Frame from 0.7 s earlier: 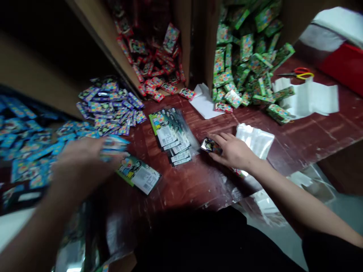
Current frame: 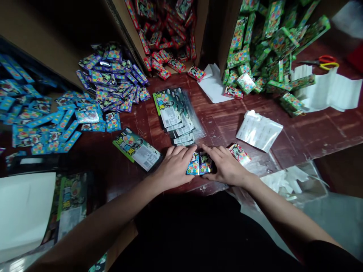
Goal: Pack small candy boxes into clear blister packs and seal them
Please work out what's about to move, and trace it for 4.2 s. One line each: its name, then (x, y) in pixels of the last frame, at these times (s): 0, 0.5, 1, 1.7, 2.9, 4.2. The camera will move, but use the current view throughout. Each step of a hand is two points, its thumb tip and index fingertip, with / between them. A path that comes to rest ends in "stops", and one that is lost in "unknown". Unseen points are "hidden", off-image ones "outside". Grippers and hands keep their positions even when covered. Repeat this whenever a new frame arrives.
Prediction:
clear pouch with green printed card: (137, 150) (137, 151) (148, 155) (176, 161) (188, 151) (180, 157)
blue candy box: (193, 164) (198, 164) (192, 157) hidden hidden hidden
red candy box: (239, 154) (239, 154) (239, 154) (239, 154) (212, 155) hidden
left hand: (193, 173)/(196, 146) (156, 175)/(170, 148) (148, 166)/(158, 146) (179, 175)/(184, 150) (190, 166)/(195, 142) (188, 169)/(182, 145)
right hand: (204, 176)/(201, 144) (202, 178)/(199, 149) (195, 169)/(203, 140) (210, 176)/(204, 150) (218, 167)/(210, 143) (210, 141)/(207, 131)

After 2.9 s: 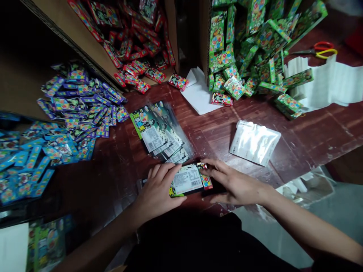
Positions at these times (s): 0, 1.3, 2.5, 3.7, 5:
clear pouch with green printed card: (176, 181) (165, 194) (201, 201) (240, 191) (240, 191)
left hand: (181, 194)/(183, 166) (178, 200)/(168, 175) (189, 166)/(188, 155) (236, 167)/(237, 169) (243, 163)/(243, 164)
right hand: (211, 198)/(199, 169) (198, 171)/(194, 157) (210, 170)/(208, 163) (268, 124)/(264, 117) (279, 140)/(281, 116)

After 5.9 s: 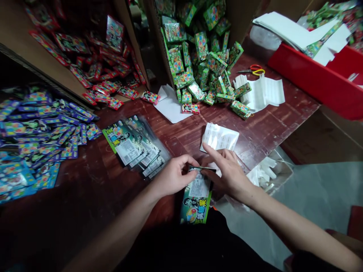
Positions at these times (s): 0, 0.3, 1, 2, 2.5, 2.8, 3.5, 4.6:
clear pouch with green printed card: (196, 196) (184, 201) (162, 213) (157, 216) (154, 218) (153, 222) (150, 225) outside
left hand: (199, 173)/(198, 168) (178, 175)/(173, 169) (159, 200)/(152, 182) (142, 194)/(143, 194) (140, 193)/(140, 179) (140, 200)/(145, 195) (146, 202)/(147, 196) outside
right hand: (204, 170)/(203, 143) (196, 180)/(204, 146) (177, 184)/(191, 155) unknown

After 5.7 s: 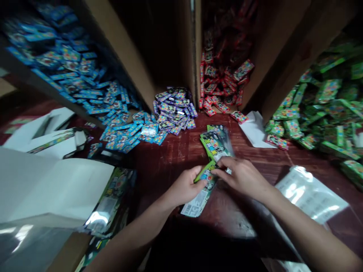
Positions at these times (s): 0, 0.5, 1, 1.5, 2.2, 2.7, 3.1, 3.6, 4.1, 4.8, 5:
clear pouch with green printed card: (201, 189) (186, 182) (178, 161) (178, 161) (178, 161) (178, 161) (178, 161) (178, 161) (204, 193) (216, 193) (216, 189)
blue candy box: hidden hidden hidden (161, 142) (224, 206) (229, 208) (228, 212) (231, 210) (245, 194) hidden hidden
purple candy box: hidden hidden hidden (169, 132) (240, 202) (240, 210) (244, 217) (247, 211) (255, 205) (239, 208) (237, 201)
left hand: (210, 185)/(214, 174) (183, 172)/(184, 172) (144, 136)/(152, 128) (161, 142)/(157, 132) (224, 214)/(222, 184) (227, 222)/(234, 183) (225, 225)/(235, 190) (202, 207)/(222, 178) (201, 203)/(212, 180) (210, 205)/(225, 184) (208, 203)/(222, 181)
right hand: (215, 172)/(217, 171) (187, 173)/(190, 170) (165, 133)/(162, 123) (174, 140)/(166, 128) (242, 216)/(248, 190) (238, 233)/(235, 187) (246, 234)/(235, 200) (256, 238)/(252, 205) (244, 211)/(255, 190) (246, 227)/(242, 193) (239, 221)/(238, 188)

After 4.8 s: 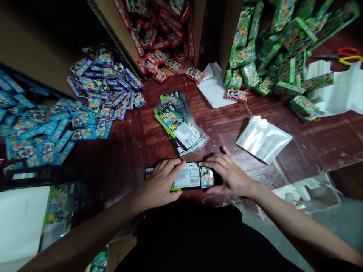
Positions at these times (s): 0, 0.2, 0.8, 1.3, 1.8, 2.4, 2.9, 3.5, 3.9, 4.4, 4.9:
clear pouch with green printed card: (176, 175) (176, 171) (185, 172) (185, 172) (185, 172) (185, 172) (185, 172) (185, 172) (182, 181) (189, 179) (192, 173)
purple candy box: (206, 176) (204, 171) (198, 167) (198, 167) (198, 167) (198, 167) (198, 167) (198, 167) (203, 172) hidden hidden
red candy box: (237, 95) (237, 95) (237, 95) (236, 95) (236, 95) (224, 169) (226, 172) (227, 180) (221, 170) (217, 179) (213, 171)
green candy box: hidden hidden hidden (241, 72) (253, 155) (242, 174) (248, 173) (245, 180) (234, 176) (227, 180) (222, 170)
left hand: (177, 186)/(187, 161) (175, 183)/(184, 158) (191, 147)/(195, 127) (233, 87)/(226, 81) (239, 105)/(234, 88) (220, 176)/(239, 147) (223, 182)/(238, 151) (209, 195)/(214, 151) (189, 191)/(194, 163) (195, 190)/(206, 165) (199, 186)/(208, 159)
right hand: (211, 193)/(205, 163) (204, 190)/(201, 160) (238, 96)/(246, 82) (240, 77)/(251, 72) (267, 145)/(259, 144) (231, 188)/(241, 151) (247, 169)/(254, 159) (247, 201)/(243, 162) (224, 184)/(224, 160) (220, 195)/(211, 167) (230, 185)/(223, 160)

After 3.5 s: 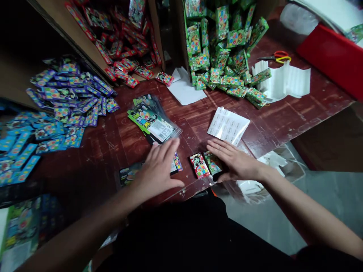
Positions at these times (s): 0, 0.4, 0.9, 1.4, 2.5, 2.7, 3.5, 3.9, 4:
clear pouch with green printed card: (147, 170) (154, 172) (160, 169) (163, 164) (160, 159) (161, 161) (185, 162) (185, 168) (186, 167)
red candy box: (199, 166) (192, 158) (189, 166) (186, 160) hidden hidden hidden hidden hidden
green candy box: (213, 162) (203, 161) (198, 166) (194, 158) (194, 152) (192, 140) (184, 134) hidden hidden
left hand: (185, 183)/(181, 141) (168, 184)/(168, 157) (172, 182)/(179, 156) (177, 178)/(180, 151) (176, 170)/(175, 144) (178, 169)/(173, 141) (181, 151)/(172, 132) (181, 154)/(179, 146) (179, 146)/(180, 145)
right hand: (218, 181)/(208, 146) (197, 171)/(193, 148) (194, 181)/(183, 157) (203, 170)/(193, 149) (203, 160)/(193, 140) (201, 153)/(197, 130) (197, 148)/(195, 134) (196, 152)/(193, 140) (197, 151)/(197, 140)

